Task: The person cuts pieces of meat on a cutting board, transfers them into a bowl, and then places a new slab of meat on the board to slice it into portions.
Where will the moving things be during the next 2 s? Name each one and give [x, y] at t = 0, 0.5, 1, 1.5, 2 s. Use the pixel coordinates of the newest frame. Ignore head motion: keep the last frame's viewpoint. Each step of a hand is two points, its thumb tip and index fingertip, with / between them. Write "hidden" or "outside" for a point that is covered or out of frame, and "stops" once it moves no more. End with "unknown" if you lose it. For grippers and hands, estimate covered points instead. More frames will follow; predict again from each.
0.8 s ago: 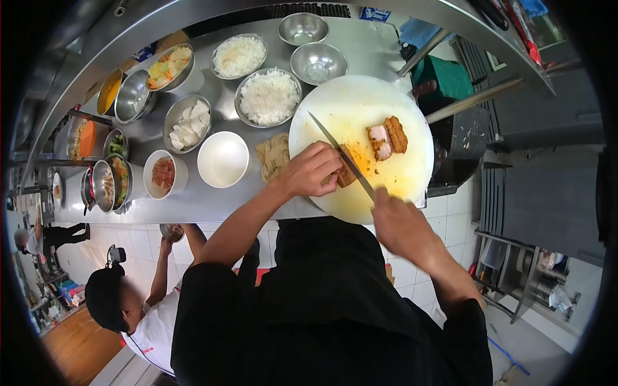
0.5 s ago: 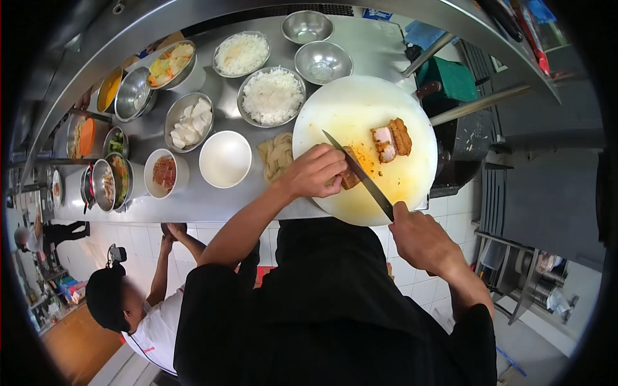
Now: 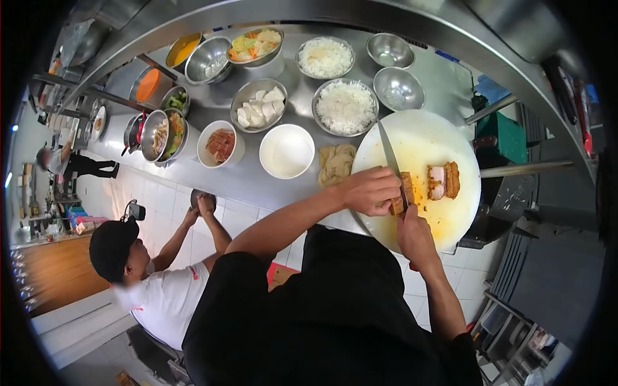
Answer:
red-handled kitchen knife: [399, 181] [436, 203] [477, 240] [474, 177] [463, 170]
left hand: [386, 202]/[395, 197] [385, 200]/[396, 194] [403, 219]/[419, 179] [392, 211]/[410, 177] [338, 198]/[340, 176]
right hand: [401, 221]/[409, 219] [432, 236]/[439, 234] [456, 275]/[462, 270] [470, 216]/[474, 202] [478, 232]/[488, 217]

